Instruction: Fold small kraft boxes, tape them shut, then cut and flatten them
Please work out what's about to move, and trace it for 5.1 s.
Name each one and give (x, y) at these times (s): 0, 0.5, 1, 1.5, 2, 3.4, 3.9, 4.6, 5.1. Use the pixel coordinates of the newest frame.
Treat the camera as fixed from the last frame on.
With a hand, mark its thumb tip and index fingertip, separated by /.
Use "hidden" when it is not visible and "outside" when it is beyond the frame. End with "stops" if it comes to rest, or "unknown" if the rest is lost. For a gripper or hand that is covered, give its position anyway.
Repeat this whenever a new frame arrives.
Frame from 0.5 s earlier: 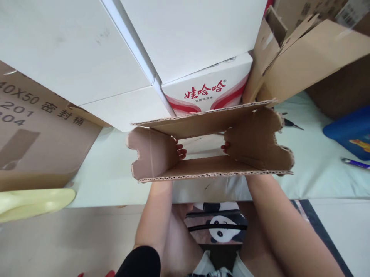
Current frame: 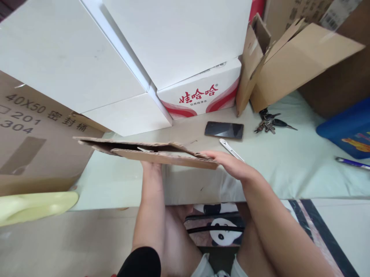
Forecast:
small kraft cardboard box: (153, 152) (191, 123) outside outside (315, 59) (270, 98) stops
small kraft cardboard box: hidden hidden hidden hidden hidden hidden hidden (56, 141) (81, 128)
flattened kraft cardboard box: (301, 63) (301, 63) (301, 63) (287, 57) (261, 60) (244, 92) stops
right hand: (209, 162)/(193, 158) (213, 152)/(206, 152) outside (368, 109)/outside (278, 112)/(284, 104) unknown

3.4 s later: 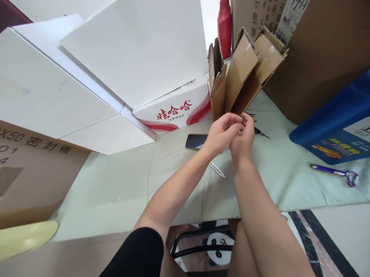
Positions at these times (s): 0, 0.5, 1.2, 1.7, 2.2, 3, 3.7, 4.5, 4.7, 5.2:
small kraft cardboard box: hidden hidden (28, 173) (62, 154) (43, 177) (84, 206) (107, 188) (122, 187) (122, 185) (130, 185)
left hand: (238, 125)/(240, 125) (152, 165)/(156, 173) (90, 197)/(87, 203) (86, 201)/(81, 206) (78, 211)/(75, 215) (87, 184)/(100, 177) (108, 182)/(130, 177) (127, 182)/(129, 174) (131, 181)/(121, 164) (132, 177)/(138, 170)

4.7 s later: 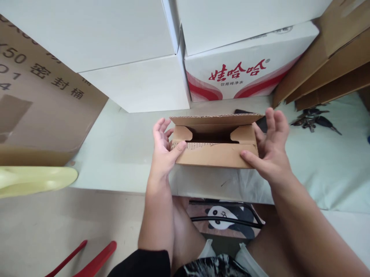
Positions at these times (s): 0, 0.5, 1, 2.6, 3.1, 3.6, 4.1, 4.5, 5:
small kraft cardboard box: (215, 142) (214, 146) (222, 158) (226, 153) (228, 146) (237, 144) (231, 146) (221, 146) (218, 147)
white utility knife: hidden hidden hidden hidden hidden (264, 141) (265, 141) (268, 139) (255, 137)
left hand: (187, 143)/(167, 121) (186, 138)/(184, 133) (173, 148)/(185, 132) (177, 135)/(177, 139) (212, 156)/(216, 152) (212, 154)/(215, 149) (212, 155)/(211, 145) stops
right hand: (239, 152)/(270, 114) (236, 174)/(235, 144) (248, 157)/(247, 135) (248, 143)/(248, 132) (267, 132)/(264, 125) (259, 149)/(260, 145) unknown

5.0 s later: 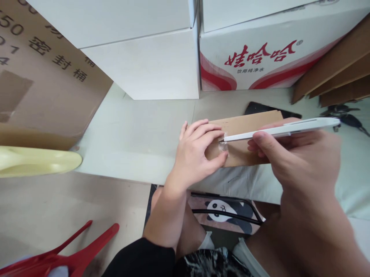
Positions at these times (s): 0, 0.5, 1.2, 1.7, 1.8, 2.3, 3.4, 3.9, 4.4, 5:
small kraft cardboard box: (240, 138) (240, 139) (239, 138) (239, 138) (239, 138) (239, 137) (238, 138) (241, 139) (242, 148) (245, 154)
white utility knife: (282, 131) (276, 129) (276, 129) (279, 129) (279, 129) (277, 129) (285, 130) (360, 118) hidden hidden
left hand: (224, 151)/(225, 137) (222, 149)/(226, 136) (223, 149)/(226, 135) (223, 150)/(226, 136) (222, 150)/(226, 136) (222, 149)/(225, 136) (222, 149)/(224, 136) (205, 139)/(208, 123) (193, 152)/(203, 127) (195, 158)/(190, 128)
right hand: (248, 133)/(251, 136) (244, 132)/(249, 135) (247, 132)/(253, 137) (248, 131)/(252, 136) (247, 131)/(253, 136) (246, 132)/(252, 135) (255, 132)/(261, 138) (283, 123)/(277, 120) (263, 145)/(261, 141) (286, 150)/(287, 125)

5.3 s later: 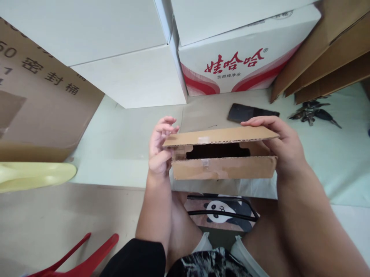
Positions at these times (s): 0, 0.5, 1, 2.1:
small kraft cardboard box: (222, 154) (218, 156) (213, 168) (217, 161)
left hand: (177, 149)/(173, 131) (191, 146)/(185, 134) (197, 158)/(192, 143) (189, 162)/(181, 124)
right hand: (252, 134)/(251, 128) (270, 129)/(252, 146) (251, 151)/(226, 153) (262, 148)/(242, 150)

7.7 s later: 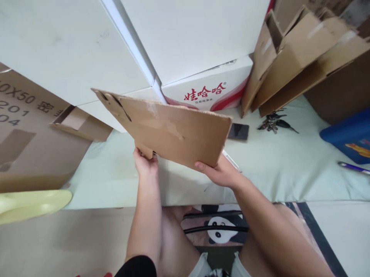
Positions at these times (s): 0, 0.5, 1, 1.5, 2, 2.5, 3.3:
small kraft cardboard box: (309, 77) (309, 77) (325, 55) (295, 47) (293, 45) (302, 46) (302, 46)
small kraft cardboard box: (171, 129) outside outside outside (322, 40) (329, 44) hidden
flattened kraft cardboard box: (292, 58) (292, 58) (292, 58) (277, 51) (278, 47) (285, 48) (285, 48)
left hand: (138, 145)/(141, 146) (242, 138)/(245, 140) (297, 111)/(296, 97) (284, 104)/(280, 89) (280, 99)/(278, 85) (249, 122)/(255, 114) (144, 150)/(144, 149)

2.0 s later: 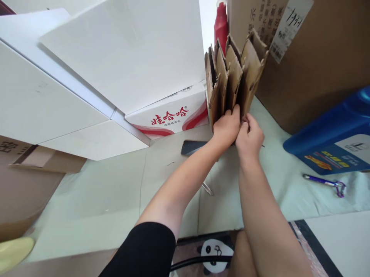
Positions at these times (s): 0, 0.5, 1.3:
small kraft cardboard box: (252, 73) (259, 77) hidden
left hand: (239, 120)/(237, 107) (211, 146)/(216, 138) (106, 189)/(106, 187)
right hand: (245, 123)/(244, 113) (240, 127)/(237, 121) (168, 181)/(167, 180)

